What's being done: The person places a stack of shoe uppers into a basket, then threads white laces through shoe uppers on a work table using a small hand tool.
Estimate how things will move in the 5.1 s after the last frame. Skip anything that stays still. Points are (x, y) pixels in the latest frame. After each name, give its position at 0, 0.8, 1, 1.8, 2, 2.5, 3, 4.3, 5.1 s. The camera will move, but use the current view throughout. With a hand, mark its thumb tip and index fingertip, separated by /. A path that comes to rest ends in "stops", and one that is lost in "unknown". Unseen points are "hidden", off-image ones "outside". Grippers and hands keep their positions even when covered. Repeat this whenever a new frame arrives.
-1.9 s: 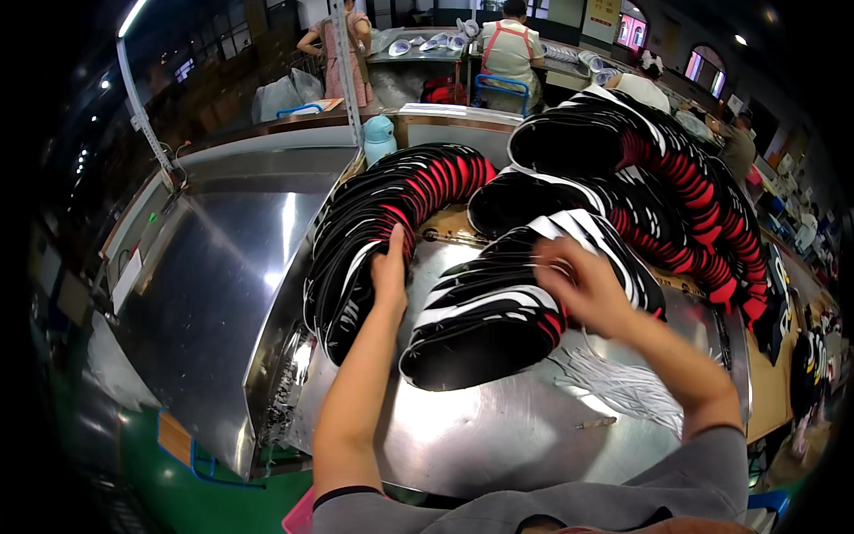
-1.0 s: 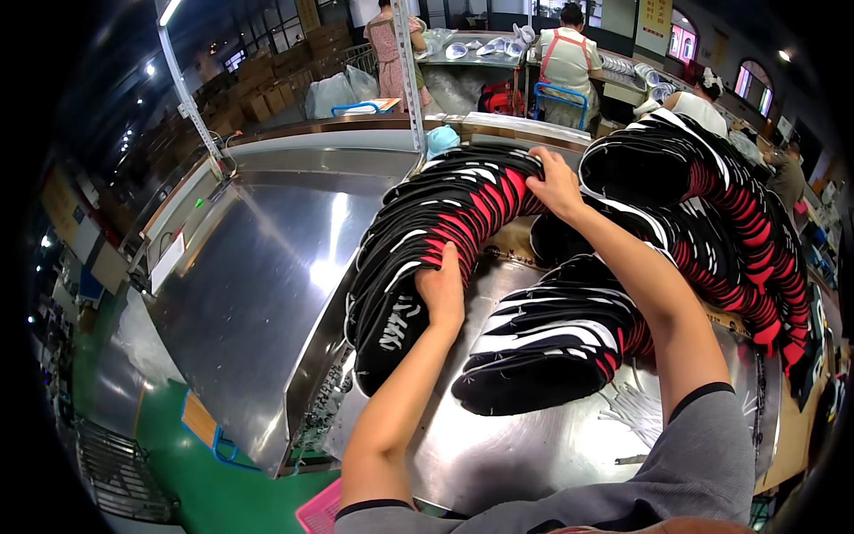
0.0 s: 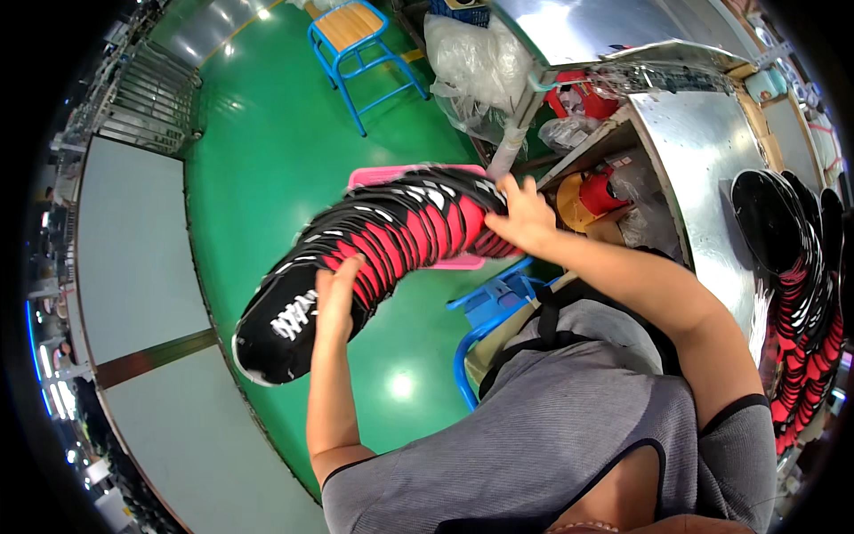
stack of black, red and white shoe uppers: (378, 243) (405, 226) (433, 234) stops
black and white shoe upper with red heel: hidden hidden hidden hidden (754, 204) (753, 206) (764, 282) (746, 299) (741, 302)
white shoelace: hidden hidden hidden hidden hidden hidden hidden (742, 340) (736, 360)
small lacing awl with wrapped handle: hidden hidden hidden (731, 343) (749, 356) (764, 295) hidden (754, 360) (756, 367)
left hand: (356, 257)/(358, 248) (407, 242)/(401, 240) (437, 263)/(436, 262) (732, 286)/(740, 271) (761, 275)/(767, 251) (766, 269)/(767, 253) (786, 295)/(780, 283) (757, 318)/(737, 321) (749, 330)/(745, 332)
right hand: (488, 221)/(500, 189) (522, 249)/(525, 230) (574, 255)/(577, 239) (728, 343)/(732, 338) (744, 355)/(744, 349) (755, 292)/(756, 296) unknown

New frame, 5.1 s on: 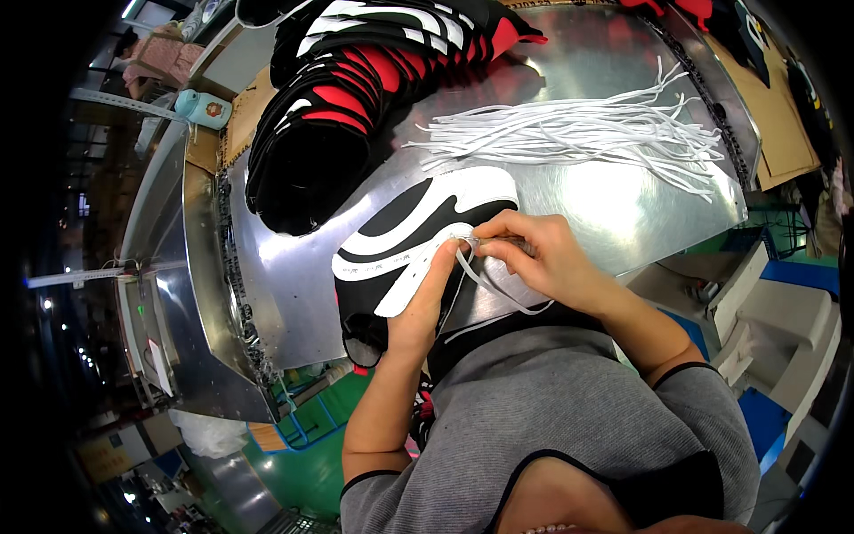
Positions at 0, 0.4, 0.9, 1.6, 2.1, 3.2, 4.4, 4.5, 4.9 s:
black and white shoe upper with red heel: (414, 247) (414, 262) (406, 243) (395, 233) (342, 206) (426, 241) (414, 255) (403, 267) (409, 262)
white shoelace: (487, 283) (480, 274) (473, 265) (450, 264) (496, 242) (471, 226) (496, 263) (477, 296) (477, 307)
small lacing awl with wrapped handle: (500, 242) (515, 205) (529, 169) (471, 250) (610, 326) (473, 168) (540, 243) (581, 158) (507, 212)
left hand: (445, 246)/(456, 235) (463, 253)/(457, 229) (428, 233)/(426, 225) (434, 270)/(427, 256) (367, 252)/(356, 234) (457, 232)/(436, 247) (431, 290)/(440, 270) (431, 303)/(442, 278) (455, 275)/(454, 289)
right hand: (487, 248)/(481, 234) (465, 237)/(461, 207) (502, 198)/(500, 166) (449, 270)/(461, 274) (594, 347)/(592, 332) (467, 179)/(478, 161) (527, 264)/(528, 247) (555, 178)/(556, 160) (474, 249)/(491, 208)

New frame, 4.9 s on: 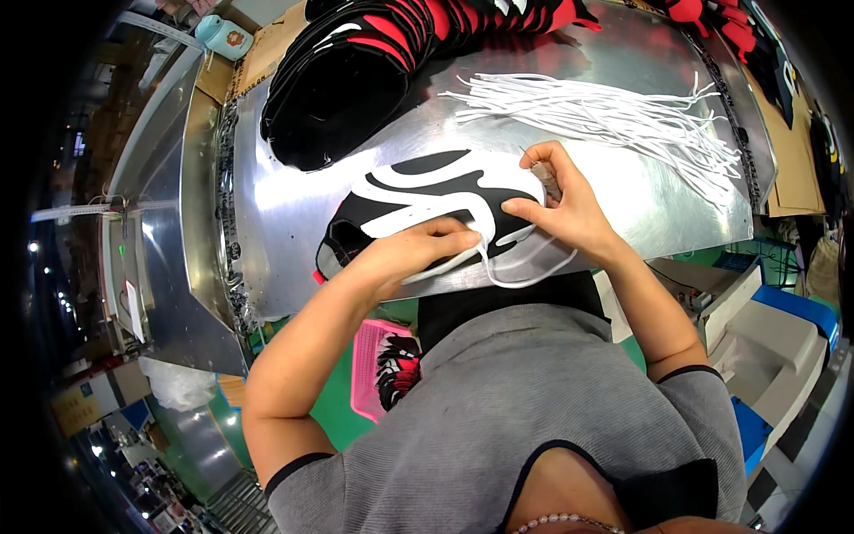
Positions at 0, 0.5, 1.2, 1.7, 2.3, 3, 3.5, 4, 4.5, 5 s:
black and white shoe upper with red heel: (434, 211) (444, 214) (482, 200) (497, 189) (483, 202) (490, 197) (486, 189) (486, 203) (483, 202) (491, 201)
white shoelace: (494, 271) (502, 268) (415, 200) (554, 222) (526, 235) (537, 230) (536, 225) (447, 176) (528, 208) (513, 206)
small lacing awl with wrapped handle: (544, 178) (546, 176) (587, 169) (563, 184) (530, 186) (534, 189) hidden hidden hidden (526, 232)
left hand: (478, 234)/(470, 250) (467, 204)/(466, 200) (325, 222)/(326, 222) (536, 182)/(533, 173) (501, 183)/(500, 198) (504, 194)/(502, 210) (509, 196)/(506, 185) (223, 235)/(220, 228) (491, 232)/(487, 224) (499, 228)/(485, 214)
right hand: (506, 208)/(527, 172) (512, 191)/(529, 176) (564, 182)/(579, 167) (542, 192)/(532, 185) (514, 193)/(523, 163) (533, 194)/(536, 186) (530, 159)/(522, 151) (527, 146)/(530, 134) (546, 182)/(542, 163) (528, 239)/(534, 220)

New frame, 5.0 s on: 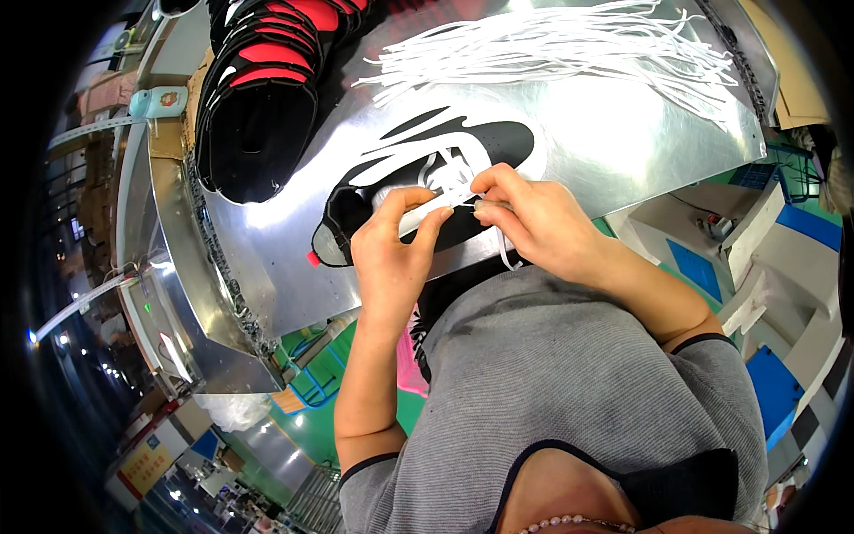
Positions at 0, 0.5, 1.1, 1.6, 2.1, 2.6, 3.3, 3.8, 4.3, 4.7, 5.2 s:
black and white shoe upper with red heel: (427, 184) (417, 183) (421, 205) (429, 224) (414, 218) (413, 200) (426, 200) (417, 199) (429, 179) stops
white shoelace: (456, 180) (448, 181) (469, 236) (468, 217) (453, 228) (452, 216) (451, 199) (436, 195) (470, 185) (490, 206) (463, 165)
small lacing awl with wrapped handle: (478, 206) (467, 207) (455, 209) (442, 158) (446, 193) (457, 187) (471, 178) (468, 209) (516, 209) (532, 234) (493, 134)
left hand: (446, 210)/(428, 198) (452, 216)/(441, 198) (450, 247)/(444, 248) (457, 253)/(423, 217) (428, 212)/(395, 201) (420, 218)/(400, 196) (406, 205)/(389, 174) (387, 181)/(384, 159) (453, 203)/(441, 183) (450, 200)/(435, 188) (469, 206)/(447, 195)
right hand: (481, 213)/(484, 190) (458, 206)/(463, 184) (456, 220)/(447, 206) (420, 183)/(415, 171) (447, 196)/(447, 186) (429, 206)/(429, 189) (469, 175)/(461, 160) (469, 200)/(451, 196) (491, 218)/(502, 206) (505, 255)/(500, 249) (463, 144)/(467, 127)

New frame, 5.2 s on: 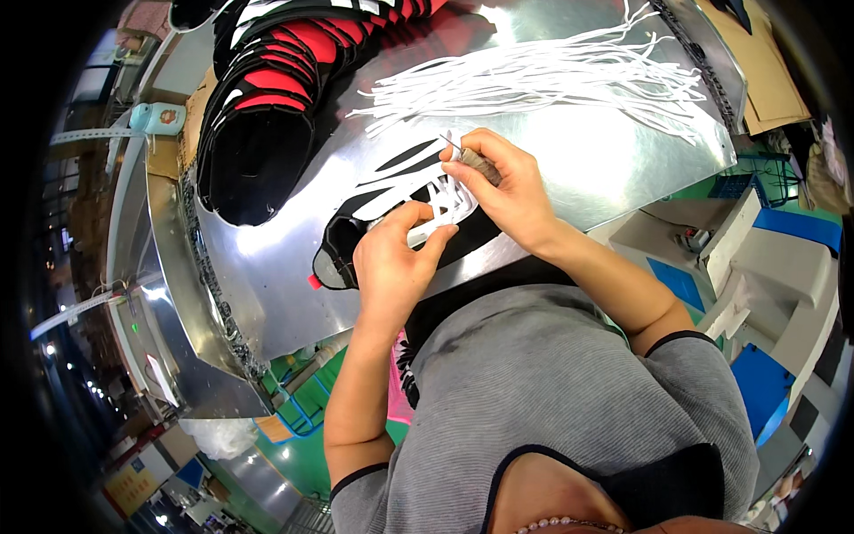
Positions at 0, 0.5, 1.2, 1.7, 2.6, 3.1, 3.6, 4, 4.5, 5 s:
black and white shoe upper with red heel: (414, 210) (420, 198) (401, 219) (402, 237) (409, 242) (409, 234) (418, 236) (412, 231) (411, 232) (415, 208)
white shoelace: (448, 191) (445, 179) (456, 214) (462, 275) (437, 239) (444, 238) (448, 243) (439, 221) (423, 235) (424, 215)
small lacing awl with wrapped handle: (475, 162) (492, 221) (543, 208) (433, 229) (435, 187) (451, 208) (470, 189) (484, 174) hidden hidden
left hand: (454, 229)/(433, 219) (454, 221)/(428, 219) (430, 245)/(419, 244) (432, 263)/(426, 262) (417, 230)/(382, 201) (423, 225)/(387, 203) (418, 237)/(393, 200) (422, 244)/(406, 206) (425, 234)/(407, 199) (393, 195)/(395, 177)
right hand: (448, 171)/(451, 156) (488, 226)/(494, 220) (521, 212)/(525, 193) (445, 242)/(435, 230) (416, 209)/(412, 198) (447, 212)/(451, 205) (450, 213)/(450, 195) (455, 184)/(456, 168) (444, 228)/(428, 221) (439, 282)/(426, 275)

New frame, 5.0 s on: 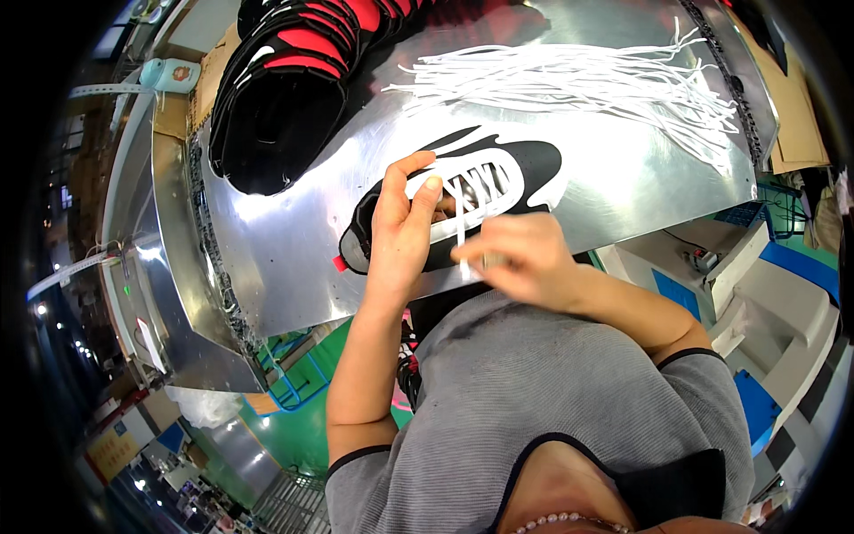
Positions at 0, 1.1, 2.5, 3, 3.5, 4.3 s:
black and white shoe upper with red heel: (451, 198) (444, 192) (453, 209) (465, 212) (474, 213) (468, 208)
white shoelace: (464, 207) (463, 182) (473, 203) (500, 211) (510, 208) (501, 202)
small lacing awl with wrapped handle: hidden (500, 227) (502, 225) (503, 177) (516, 185) (508, 181)
left hand: (431, 181)/(432, 162) (458, 228)/(442, 216) (468, 257)/(455, 235) (472, 261)/(459, 242) (471, 261)/(456, 239) (433, 284)/(382, 272)
right hand: (471, 278)/(461, 270) (497, 230)/(504, 223) (506, 233)/(504, 224) (478, 196)/(476, 177) (505, 201)/(501, 192) (496, 199)/(498, 190)

